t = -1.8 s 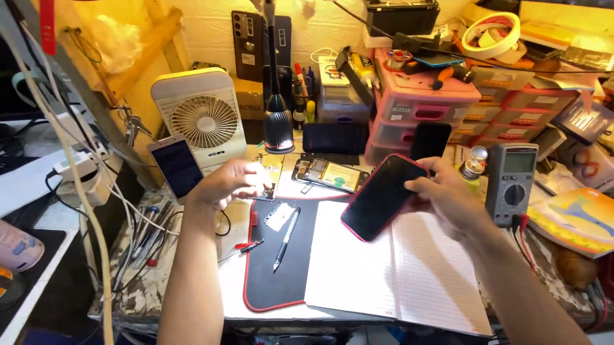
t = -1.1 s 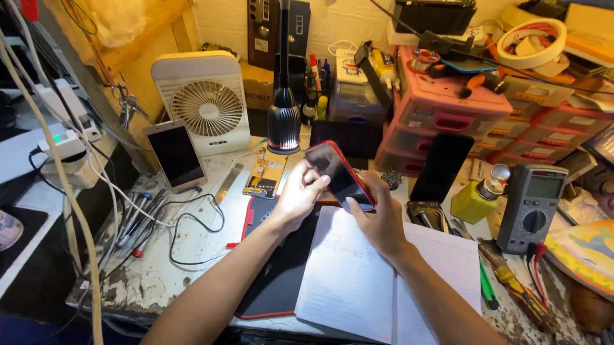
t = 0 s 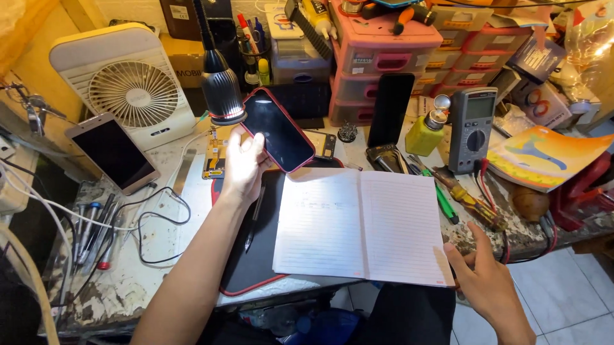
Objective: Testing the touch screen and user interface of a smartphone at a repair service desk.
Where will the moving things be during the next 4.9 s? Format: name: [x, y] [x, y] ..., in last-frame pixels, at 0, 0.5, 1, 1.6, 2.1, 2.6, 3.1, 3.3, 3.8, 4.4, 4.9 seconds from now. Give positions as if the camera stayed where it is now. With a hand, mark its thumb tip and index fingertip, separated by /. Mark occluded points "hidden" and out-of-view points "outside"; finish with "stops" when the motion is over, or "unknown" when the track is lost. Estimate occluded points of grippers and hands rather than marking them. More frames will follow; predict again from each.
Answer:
smartphone in pink-red case: [277, 130] [276, 131] [270, 126] [274, 128] [288, 140] [274, 126] [289, 136] [293, 133] [295, 131] [296, 129] [305, 136]
notebook with green cartoon cover: [363, 226] [369, 225] [325, 228] outside [466, 127] stops
left hand: [261, 130]/[258, 123] [257, 132]/[255, 120] [253, 134]/[246, 119] [258, 137]/[252, 123] [275, 137]/[269, 124] [265, 124]/[253, 109] [278, 130]/[270, 115] [277, 128]/[273, 112] [279, 128]/[277, 110] [278, 128]/[276, 108] [289, 137]/[285, 118]
right hand: [449, 241]/[470, 223] [457, 239]/[489, 209] [339, 301]/[327, 248] outside unknown

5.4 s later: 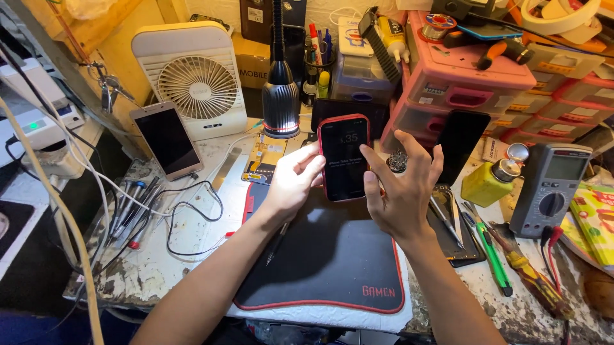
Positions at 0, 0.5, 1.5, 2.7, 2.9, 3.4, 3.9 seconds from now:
smartphone in pink-red case: [345, 158] [352, 170] [349, 166] [331, 179] [312, 179] [302, 180] [340, 170]
left hand: [329, 159]/[329, 138] [337, 164]/[339, 145] [336, 161]/[334, 140] [310, 177]/[320, 163] [288, 173]/[296, 158] [278, 174]/[288, 155] [317, 160]/[324, 142]
right hand: [371, 172]/[365, 145] [376, 168]/[373, 137] [383, 163]/[374, 160] [362, 166]/[351, 169] [340, 166]/[332, 176] [333, 171]/[325, 176] [368, 163]/[349, 152]

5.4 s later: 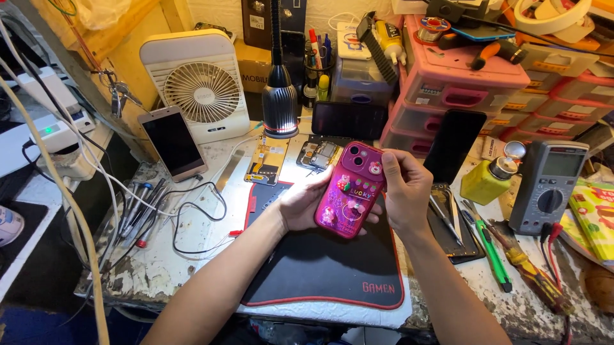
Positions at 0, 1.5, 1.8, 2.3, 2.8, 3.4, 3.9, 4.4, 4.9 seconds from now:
smartphone in pink-red case: [351, 190] [325, 172] [331, 180] [330, 178] [329, 177] [327, 178] [327, 181] [340, 167] [325, 179]
left hand: [334, 165]/[371, 181] [313, 146]/[312, 132] [316, 148]/[325, 147] [196, 124]/[178, 109] [191, 136]/[155, 108] [170, 135]/[158, 105] [176, 131]/[153, 101] [262, 143]/[256, 130] [311, 155]/[319, 146]
right hand: [382, 152]/[373, 152] [333, 181]/[330, 161] [328, 201]/[335, 160] [335, 190]/[329, 165] [338, 187]/[330, 164] [336, 189]/[328, 169] [336, 192]/[321, 166] [357, 168]/[332, 157] [354, 172]/[344, 153]

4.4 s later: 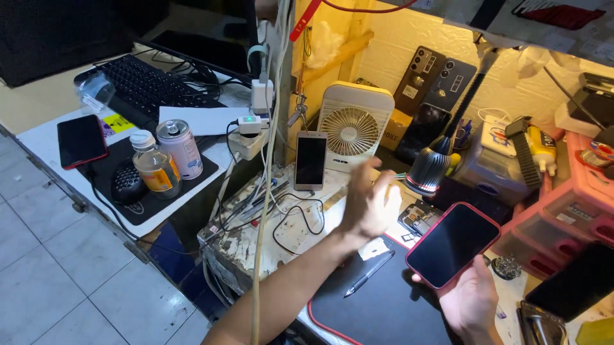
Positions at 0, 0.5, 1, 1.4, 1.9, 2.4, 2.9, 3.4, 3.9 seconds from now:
smartphone in pink-red case: [453, 245] [434, 249] [436, 262] [436, 261] [435, 253] [424, 241] [434, 234] [450, 239] [450, 238]
left hand: [389, 192]/[392, 180] [429, 221]/[437, 217] [434, 230]/[441, 227] [428, 226]/[441, 231] [424, 219]/[435, 213] [410, 213]/[414, 205] [412, 206]/[424, 199] [426, 216]/[446, 202] [424, 215]/[441, 198]
right hand: [475, 254]/[446, 232] [469, 257]/[464, 234] [476, 260]/[467, 234] [479, 259]/[469, 235] [455, 250]/[462, 232] [444, 256]/[451, 234] [443, 262]/[460, 225] [464, 265]/[480, 231] [463, 266]/[480, 230]

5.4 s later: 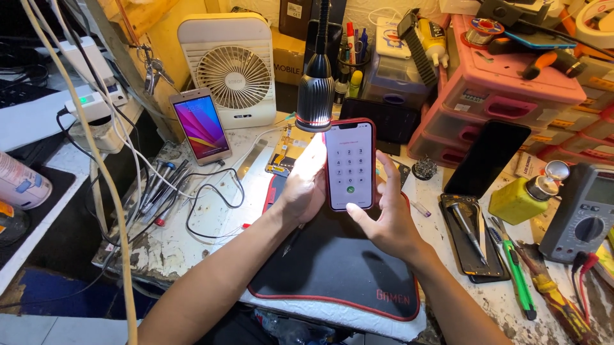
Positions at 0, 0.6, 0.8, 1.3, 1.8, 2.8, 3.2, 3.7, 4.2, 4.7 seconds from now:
smartphone in pink-red case: [350, 165] [355, 173] [359, 179] [356, 178] [367, 186] [365, 188] [359, 180] [349, 171] stops
left hand: [323, 149]/[334, 128] [338, 150]/[345, 131] [342, 156]/[350, 135] [342, 155]/[348, 133] [350, 168]/[358, 146] [349, 167]/[357, 144] [344, 155]/[353, 135] [323, 147]/[336, 131] stops
right hand: [349, 209]/[376, 153] [371, 182]/[373, 150] [373, 178]/[382, 142] [378, 179]/[379, 155] [392, 158]/[386, 150] [383, 166]/[381, 153] [378, 176]/[379, 149] [360, 191]/[359, 162] [350, 213]/[338, 186] [351, 213]/[343, 188]

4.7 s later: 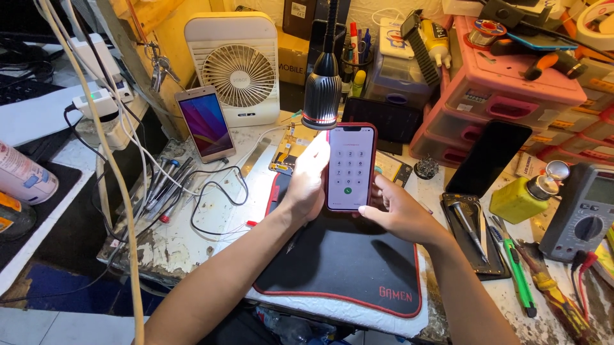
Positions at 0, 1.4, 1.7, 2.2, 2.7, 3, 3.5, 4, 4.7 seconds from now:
smartphone in pink-red case: [350, 168] [352, 169] [356, 171] [357, 173] [361, 179] [358, 179] [355, 179] [355, 180] [349, 175]
left hand: [324, 144]/[337, 131] [330, 141]/[342, 128] [338, 145]/[349, 132] [339, 146]/[349, 131] [342, 150]/[353, 134] [344, 152]/[353, 134] [352, 164]/[351, 137] [352, 164]/[351, 138] [324, 148]/[340, 132]
right hand: [355, 210]/[347, 186] [360, 198]/[359, 170] [377, 179]/[380, 146] [376, 179]/[378, 162] [374, 176]/[372, 168] [362, 181]/[359, 172] [357, 184]/[358, 163] [356, 190]/[357, 165] [355, 216]/[347, 171]

